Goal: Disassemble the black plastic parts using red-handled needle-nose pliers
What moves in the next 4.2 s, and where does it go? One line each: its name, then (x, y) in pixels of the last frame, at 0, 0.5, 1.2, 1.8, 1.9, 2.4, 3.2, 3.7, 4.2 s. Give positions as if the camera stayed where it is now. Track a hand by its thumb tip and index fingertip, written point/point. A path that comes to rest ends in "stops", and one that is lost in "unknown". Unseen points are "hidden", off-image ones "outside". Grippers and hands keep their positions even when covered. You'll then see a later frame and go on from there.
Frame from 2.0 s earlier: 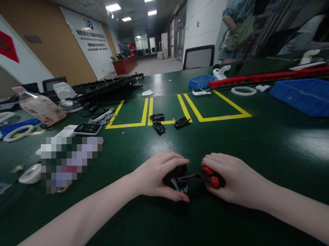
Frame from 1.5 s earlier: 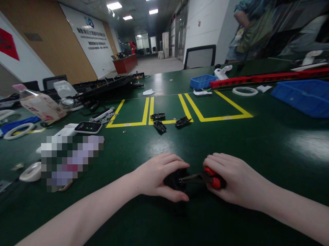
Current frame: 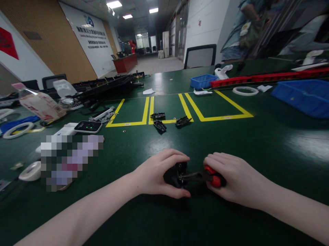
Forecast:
red-handled needle-nose pliers: (208, 177) (208, 177) (209, 175) (211, 171) (211, 170) (212, 168) (223, 151) (215, 157) (214, 166)
black plastic part: (176, 175) (177, 174) (175, 174) (174, 172) (175, 172) (177, 173) (176, 172) (172, 169) (170, 167)
left hand: (189, 199)/(192, 160) (189, 199)/(192, 155) (191, 199)/(181, 164) (183, 182)/(181, 160) (185, 181)/(180, 162) (189, 189)/(178, 167) (190, 186)/(173, 170) (184, 183)/(171, 166) (180, 182)/(177, 165)
right hand: (210, 178)/(209, 175) (210, 178)/(208, 175) (211, 175)/(210, 172) (211, 173)/(210, 169) (212, 173)/(211, 169) (211, 172)/(209, 165) (210, 159)/(210, 143) (209, 161)/(199, 143) (217, 170)/(206, 153)

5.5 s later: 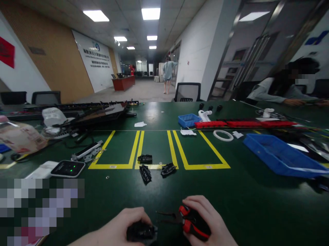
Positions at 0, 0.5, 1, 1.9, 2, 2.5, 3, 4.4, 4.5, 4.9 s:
red-handled needle-nose pliers: (185, 220) (188, 220) (191, 220) (187, 229) (187, 230) (188, 232) (187, 232) (187, 229) (187, 230) (185, 239)
black plastic part: (142, 233) (147, 224) (151, 217) (151, 226) (151, 227) (151, 227) (151, 227) (153, 213) (153, 215) (152, 226)

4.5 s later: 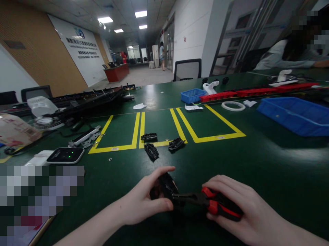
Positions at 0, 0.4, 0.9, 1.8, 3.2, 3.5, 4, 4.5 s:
red-handled needle-nose pliers: (210, 201) (209, 209) (207, 211) (209, 211) (210, 208) (209, 208) (210, 210) (211, 206)
black plastic part: (168, 189) (168, 200) (169, 209) (168, 209) (167, 211) stops
left hand: (174, 208)/(174, 169) (184, 238)/(174, 179) (182, 241)/(179, 186) (181, 238)/(178, 188) outside/(179, 190) outside/(180, 190) outside/(179, 192) outside/(179, 194)

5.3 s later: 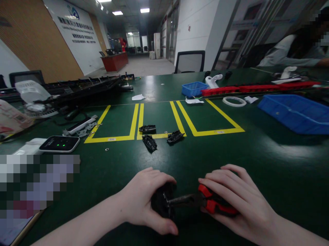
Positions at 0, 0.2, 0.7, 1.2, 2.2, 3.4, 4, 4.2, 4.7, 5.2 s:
left hand: (183, 236)/(176, 188) (183, 234)/(176, 187) (185, 232)/(177, 178) (179, 222)/(175, 170) (173, 219)/(175, 173) (180, 230)/(174, 188) (177, 224)/(174, 190) (178, 225)/(174, 190) (178, 232)/(173, 194) (180, 234)/(174, 193)
right hand: (210, 199)/(200, 181) (208, 201)/(200, 183) (207, 206)/(199, 185) (206, 209)/(198, 187) (205, 212)/(197, 191) (206, 205)/(197, 184) (205, 203)/(197, 182) (205, 202)/(196, 182) (208, 200)/(197, 183) (205, 202)/(196, 182)

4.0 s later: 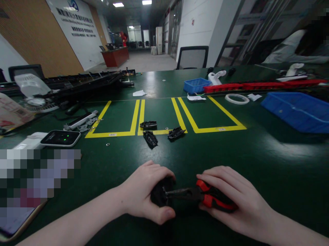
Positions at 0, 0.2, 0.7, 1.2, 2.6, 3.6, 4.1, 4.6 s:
left hand: (178, 218)/(175, 185) (178, 218)/(175, 185) (179, 225)/(174, 189) (180, 227)/(174, 188) (180, 227)/(178, 177) (180, 222)/(180, 169) (180, 220)/(180, 169) (178, 224)/(178, 175)
right hand: (205, 198)/(197, 178) (205, 197)/(197, 178) (209, 195)/(198, 178) (205, 197)/(196, 177) (204, 207)/(195, 184) (204, 204)/(197, 183) unknown

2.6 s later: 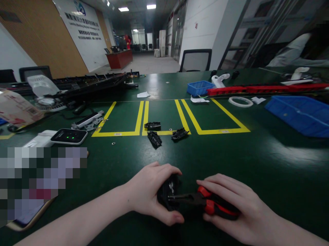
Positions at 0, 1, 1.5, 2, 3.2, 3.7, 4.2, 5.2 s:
red-handled needle-nose pliers: (207, 200) (210, 193) hidden hidden (213, 194) (215, 194) (213, 197) (213, 194)
black plastic part: (169, 193) (171, 190) (170, 189) (169, 191) (169, 194) (170, 200) (170, 204) (172, 202)
left hand: (185, 224)/(182, 177) (185, 220)/(184, 169) (185, 218)/(184, 169) (183, 221)/(182, 175) (184, 229)/(182, 180) (182, 244)/(182, 179) outside/(174, 188) (182, 220)/(174, 189)

